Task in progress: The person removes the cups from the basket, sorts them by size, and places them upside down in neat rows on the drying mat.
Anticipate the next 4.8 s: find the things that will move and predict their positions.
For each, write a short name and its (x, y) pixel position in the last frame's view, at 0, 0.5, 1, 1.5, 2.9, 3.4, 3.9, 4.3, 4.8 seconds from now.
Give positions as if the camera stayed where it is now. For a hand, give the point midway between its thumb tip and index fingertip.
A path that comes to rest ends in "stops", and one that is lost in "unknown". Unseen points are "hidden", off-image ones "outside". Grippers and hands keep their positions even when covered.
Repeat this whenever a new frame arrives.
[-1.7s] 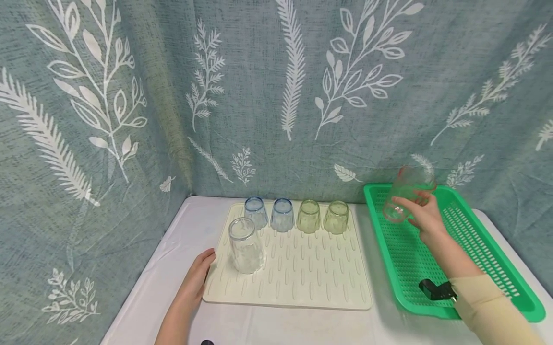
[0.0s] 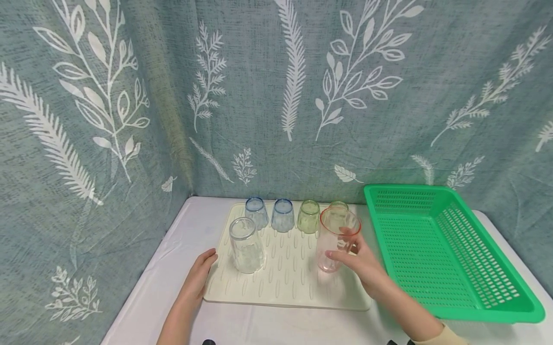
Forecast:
tall pink translucent cup: (335, 241) (327, 253) (325, 257) (315, 259) (310, 258) (309, 256) (308, 254) (306, 248) (299, 249)
left hand: (206, 248) (212, 248) (260, 253) (283, 250) (274, 244) (271, 246) (261, 250) (207, 241) (206, 246)
right hand: (321, 242) (314, 255) (313, 254) (306, 260) (320, 244) (315, 248) (314, 240) (305, 232) (288, 233)

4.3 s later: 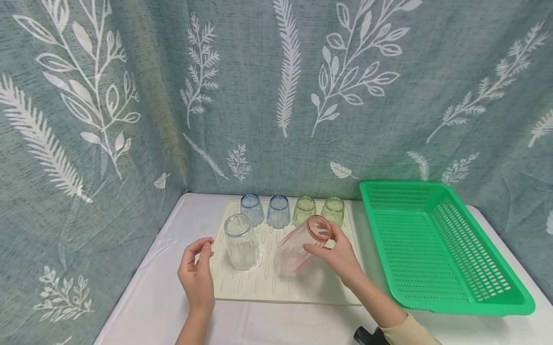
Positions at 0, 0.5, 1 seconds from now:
right hand: (300, 229) (283, 231) (279, 231)

